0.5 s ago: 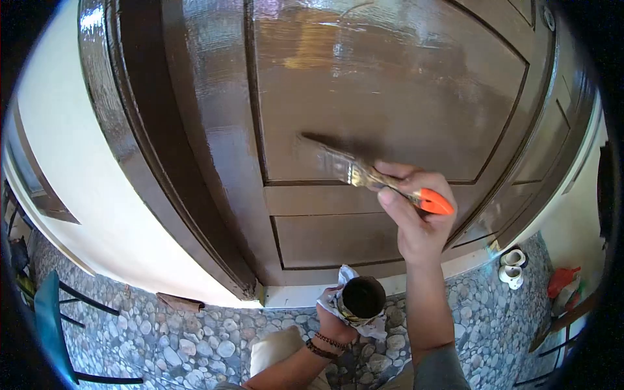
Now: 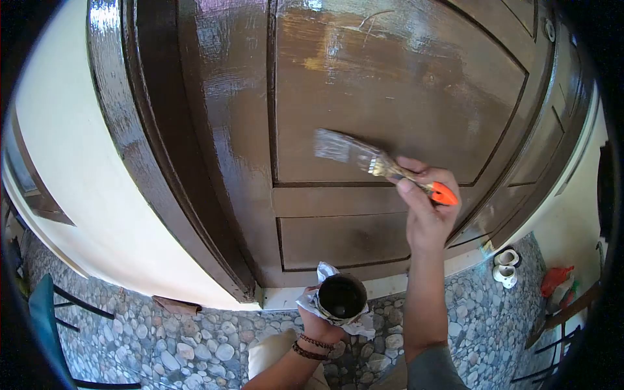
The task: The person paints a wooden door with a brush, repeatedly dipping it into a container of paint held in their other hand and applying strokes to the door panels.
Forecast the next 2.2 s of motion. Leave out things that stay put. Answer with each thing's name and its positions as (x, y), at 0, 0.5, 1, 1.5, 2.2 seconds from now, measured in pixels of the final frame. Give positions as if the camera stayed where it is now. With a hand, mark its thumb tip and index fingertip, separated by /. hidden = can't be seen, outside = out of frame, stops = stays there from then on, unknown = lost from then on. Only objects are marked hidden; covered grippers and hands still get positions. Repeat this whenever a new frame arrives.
paintbrush with orange-tipped handle: (384, 168) (460, 195) (343, 171) (477, 222) (436, 327)
paint can wrapped in white rag: (340, 299) (314, 297) (298, 299) (290, 297) (363, 321)
left hand: (306, 285)/(339, 277) (282, 283)/(312, 274) (267, 284)/(295, 276) (262, 283)/(295, 277) (355, 302)/(380, 307)
right hand: (402, 184)/(418, 177) (476, 223)/(487, 222) (358, 194)/(381, 188) (487, 246)/(493, 252) (440, 329)/(443, 327)

